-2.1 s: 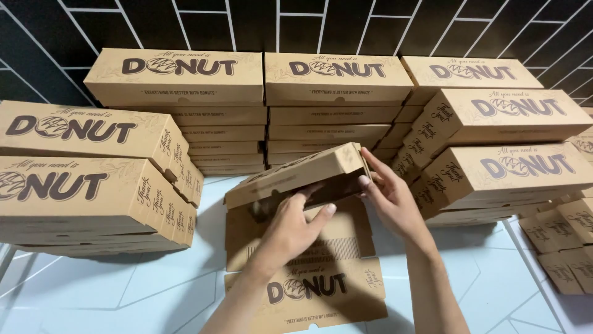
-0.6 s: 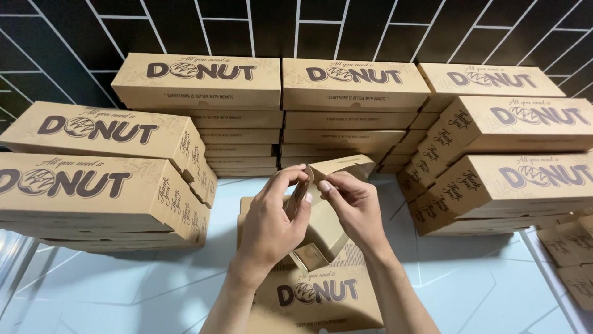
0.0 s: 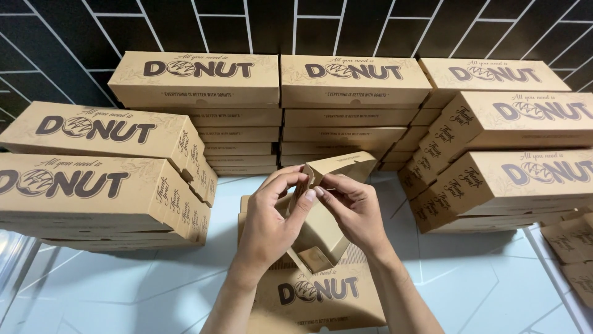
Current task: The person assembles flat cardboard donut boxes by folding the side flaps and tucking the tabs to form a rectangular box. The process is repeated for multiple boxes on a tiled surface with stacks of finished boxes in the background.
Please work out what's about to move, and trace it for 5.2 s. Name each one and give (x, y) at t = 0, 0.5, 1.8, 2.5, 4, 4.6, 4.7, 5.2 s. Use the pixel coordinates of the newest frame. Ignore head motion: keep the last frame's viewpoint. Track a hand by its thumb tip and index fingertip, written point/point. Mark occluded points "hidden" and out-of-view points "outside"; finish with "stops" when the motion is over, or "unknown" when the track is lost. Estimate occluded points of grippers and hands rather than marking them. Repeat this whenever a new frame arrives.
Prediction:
brown cardboard donut box: (324, 212) (326, 209) (328, 204) (342, 189) (354, 190) (370, 195) (370, 195) (375, 202)
left hand: (314, 191)/(310, 180) (320, 194)/(312, 179) (312, 190)/(317, 164) (319, 220)/(322, 176) (309, 203)/(306, 180) (305, 190)/(308, 187) (307, 191)/(309, 187) (310, 193)/(310, 189)
right hand: (316, 191)/(312, 175) (319, 191)/(317, 175) (316, 195)/(309, 202) (330, 189)/(325, 184) (338, 195)/(337, 178) (339, 204)/(314, 193) (340, 204)/(314, 192) (335, 200)/(316, 186)

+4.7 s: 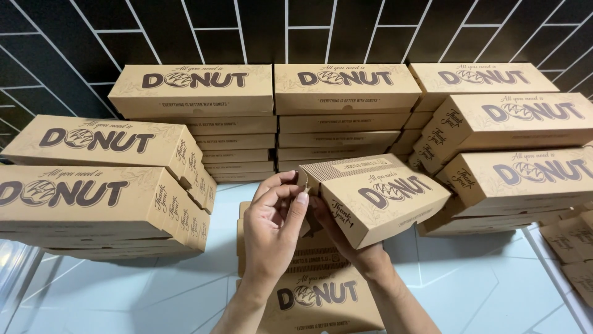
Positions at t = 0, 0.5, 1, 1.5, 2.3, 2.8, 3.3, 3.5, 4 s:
brown cardboard donut box: (366, 199) (370, 206) (368, 207) (347, 204) (330, 193) stops
left hand: (303, 197)/(305, 192) (306, 199)/(306, 195) (308, 201)/(309, 194) (311, 200)/(306, 182) (302, 208)/(298, 209) (301, 206)/(302, 210) (298, 205)/(301, 208) (297, 205)/(301, 207) (301, 204)/(304, 203)
right hand: (338, 209)/(312, 198) (332, 205)/(313, 192) (318, 196)/(326, 182) (322, 198)/(335, 197) (311, 208)/(302, 196) (311, 204)/(306, 198) (309, 202)/(305, 199) (311, 205)/(305, 198) (308, 202)/(302, 194)

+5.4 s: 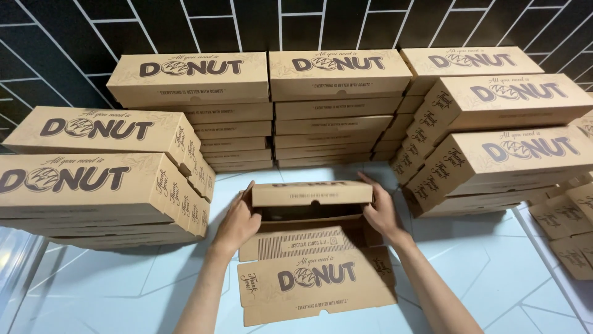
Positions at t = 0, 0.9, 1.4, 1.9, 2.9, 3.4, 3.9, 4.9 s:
brown cardboard donut box: (312, 199) (309, 207) (305, 208) (303, 209) (304, 198) (306, 200) (309, 202) (302, 209)
left hand: (255, 215)/(254, 210) (244, 228)/(254, 185) (257, 226)/(257, 196) (258, 238)/(260, 205) (287, 192)/(286, 155) (284, 193)/(283, 167) (284, 198)/(290, 176) (262, 231)/(267, 196)
right hand: (360, 193)/(359, 174) (366, 207)/(356, 178) (364, 210)/(355, 185) (352, 228)/(348, 197) (294, 216)/(303, 180) (295, 221)/(300, 185) (296, 219)/(305, 186) (344, 223)/(342, 194)

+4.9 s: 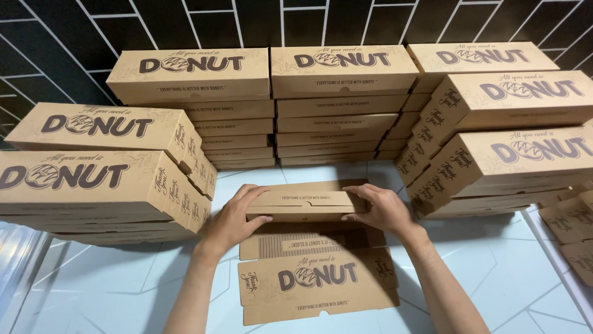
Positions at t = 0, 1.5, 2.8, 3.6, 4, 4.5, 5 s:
brown cardboard donut box: (306, 203) (312, 213) (312, 225) (330, 208) (320, 217) (298, 224) (78, 132)
left hand: (266, 224)/(271, 190) (264, 239)/(249, 202) (305, 256)/(305, 225) (275, 244)/(254, 211) (280, 247)/(255, 222) (295, 248)/(295, 234) (109, 174)/(76, 154)
right hand: (348, 218)/(346, 188) (365, 225)/(376, 191) (329, 252)/(324, 222) (373, 218)/(386, 209) (365, 226)/(379, 204) (352, 239)/(352, 213) (386, 236)/(379, 219)

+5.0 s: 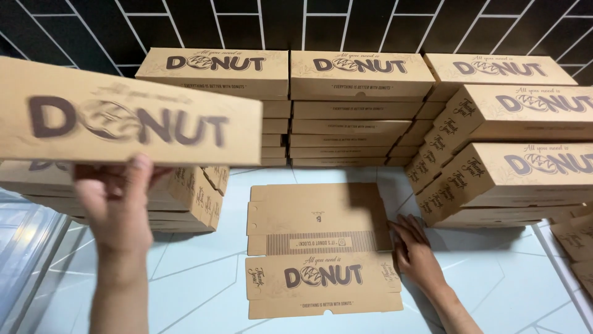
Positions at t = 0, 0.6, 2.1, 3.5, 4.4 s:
brown cardboard donut box: (116, 118) (78, 102) (113, 102) stops
flat cardboard donut box blank: (321, 243) (321, 243) (319, 243) (322, 243) (346, 242)
left hand: (144, 158)/(115, 137) (67, 105)/(13, 111) (302, 308)/(304, 281) (270, 243)/(263, 224) (252, 237)/(258, 216)
right hand: (396, 240)/(390, 223) (397, 242)/(393, 219) (351, 322)/(344, 273) (384, 232)/(386, 222) (413, 217)/(408, 217)

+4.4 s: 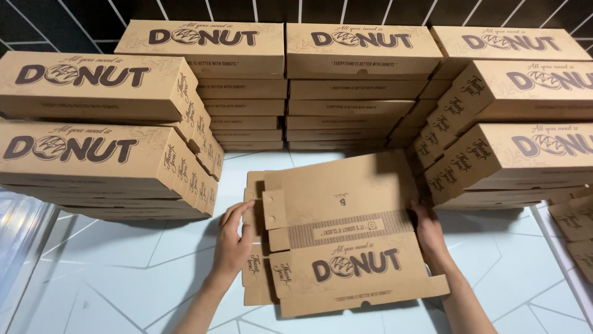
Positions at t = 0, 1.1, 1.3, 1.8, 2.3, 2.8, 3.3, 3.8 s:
flat cardboard donut box blank: (345, 228) (339, 226) (339, 225) (337, 225) (338, 225) (329, 220) (318, 236) (314, 241)
left hand: (248, 225)/(254, 203) (266, 205)/(252, 195) (283, 220)/(269, 200) (281, 226)/(260, 188) (308, 317)/(323, 256) (290, 240)/(299, 238) (281, 179)/(292, 163) (280, 189)/(289, 184)
right hand: (414, 202)/(408, 202) (392, 201)/(407, 198) (395, 202)/(400, 197) (391, 205)/(400, 198) (399, 214)/(392, 196) (403, 236)/(391, 214) (397, 232)/(413, 247) (363, 229)/(361, 188)

